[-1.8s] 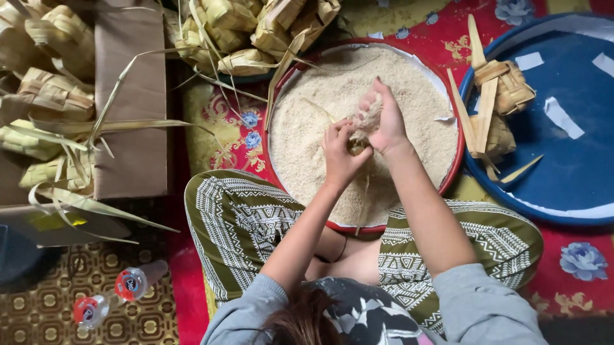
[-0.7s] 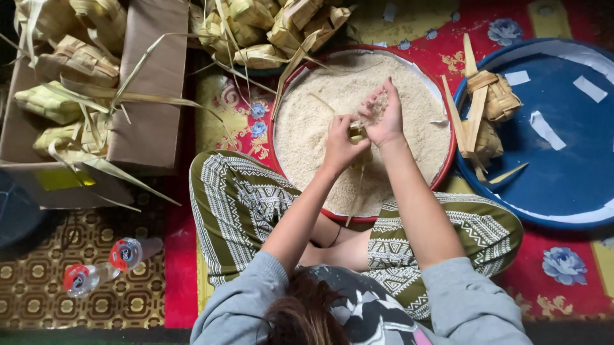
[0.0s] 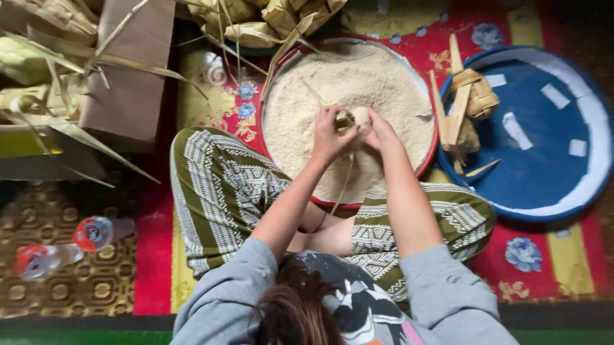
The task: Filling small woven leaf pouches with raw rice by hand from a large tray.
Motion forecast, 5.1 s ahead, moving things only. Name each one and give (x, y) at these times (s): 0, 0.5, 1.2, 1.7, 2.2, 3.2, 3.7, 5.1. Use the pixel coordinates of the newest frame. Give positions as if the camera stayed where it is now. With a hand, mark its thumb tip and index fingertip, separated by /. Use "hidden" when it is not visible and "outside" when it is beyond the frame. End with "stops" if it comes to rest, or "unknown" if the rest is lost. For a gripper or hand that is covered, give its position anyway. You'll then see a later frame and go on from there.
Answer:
right hand: (364, 102)/(351, 109) (360, 71)/(354, 86) (358, 96)/(356, 107) (355, 74)/(353, 79) (351, 119)/(359, 120) (361, 123)/(374, 122) (376, 71)/(371, 85) (378, 78)/(376, 95)

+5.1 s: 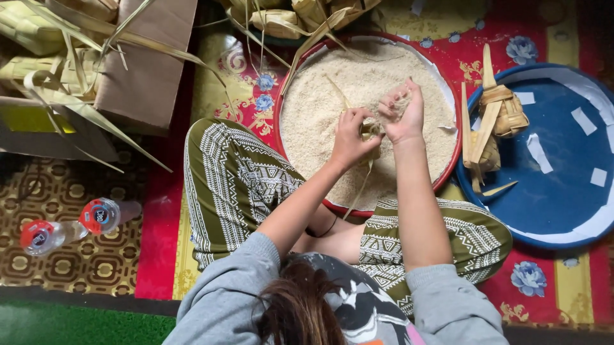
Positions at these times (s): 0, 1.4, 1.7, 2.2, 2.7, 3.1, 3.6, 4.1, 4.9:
right hand: (409, 80)/(405, 97) (423, 82)/(413, 92) (401, 108)/(401, 108) (419, 84)/(405, 90) (419, 77)/(413, 95) (403, 97)/(399, 103) (416, 85)/(411, 102) (412, 90)/(401, 96) (410, 78)/(404, 94)

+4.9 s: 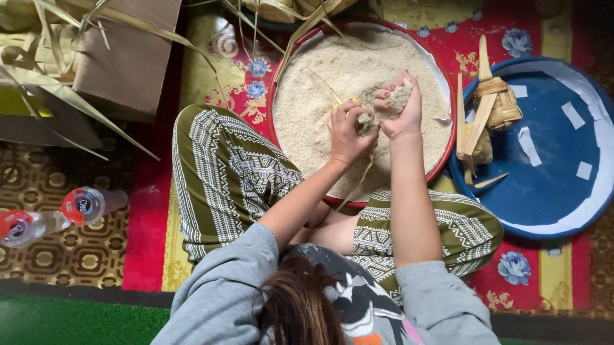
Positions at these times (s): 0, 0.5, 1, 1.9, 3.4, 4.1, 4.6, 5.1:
left hand: (378, 128)/(367, 115) (381, 128)/(370, 115) (379, 130)/(368, 116) (385, 113)/(387, 101) (381, 126)/(375, 111) stops
right hand: (408, 70)/(401, 88) (392, 102)/(391, 108) (412, 75)/(407, 87) (413, 102)/(420, 98) (389, 99)/(387, 102) (424, 77)/(411, 88) (391, 99)/(387, 96) (416, 74)/(404, 84)

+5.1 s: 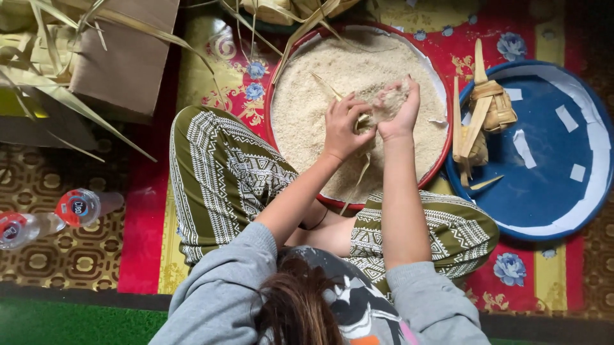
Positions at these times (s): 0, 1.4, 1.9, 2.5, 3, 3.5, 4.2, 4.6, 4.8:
left hand: (378, 126)/(371, 109) (377, 128)/(370, 108) (379, 130)/(372, 108) (378, 132)/(372, 109) (378, 133)/(373, 111) (379, 132)/(373, 111) (380, 139)/(372, 117) (386, 128)/(376, 116) (385, 132)/(382, 120)
right hand: (410, 76)/(398, 86) (406, 87)/(403, 90) (401, 96)/(389, 100) (374, 81)/(370, 69) (367, 114)/(371, 119) (370, 108)/(379, 108) (398, 138)/(408, 130) (401, 133)/(412, 129) (396, 129)/(396, 132)

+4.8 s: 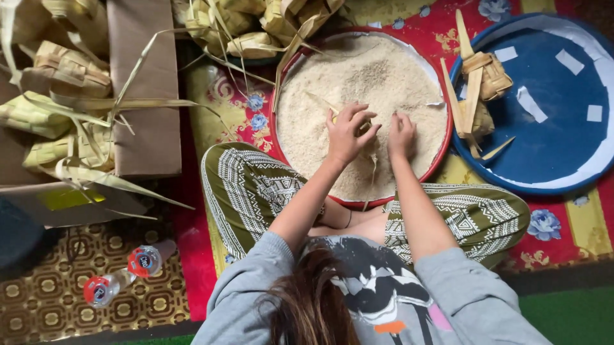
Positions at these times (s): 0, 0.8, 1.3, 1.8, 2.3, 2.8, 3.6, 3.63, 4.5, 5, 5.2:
right hand: (393, 114)/(394, 116) (376, 152)/(382, 144) (391, 149)/(393, 148) (387, 158)/(382, 151) (384, 100)/(389, 98) (401, 74)/(395, 87) (394, 98)/(385, 99) (396, 94)/(386, 96) (395, 94)/(385, 96) (402, 67)/(398, 86) (390, 74)/(382, 79)

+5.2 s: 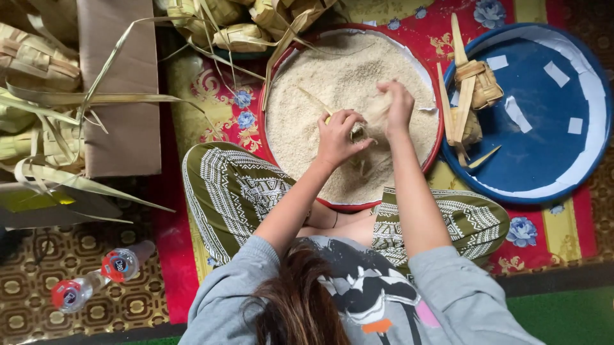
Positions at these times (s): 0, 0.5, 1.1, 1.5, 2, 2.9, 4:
right hand: (386, 82)/(378, 87) (391, 100)/(381, 101) (381, 98)/(389, 112) (381, 112)/(381, 115) (392, 88)/(383, 101) (389, 84)/(386, 106) (398, 88)/(385, 101)

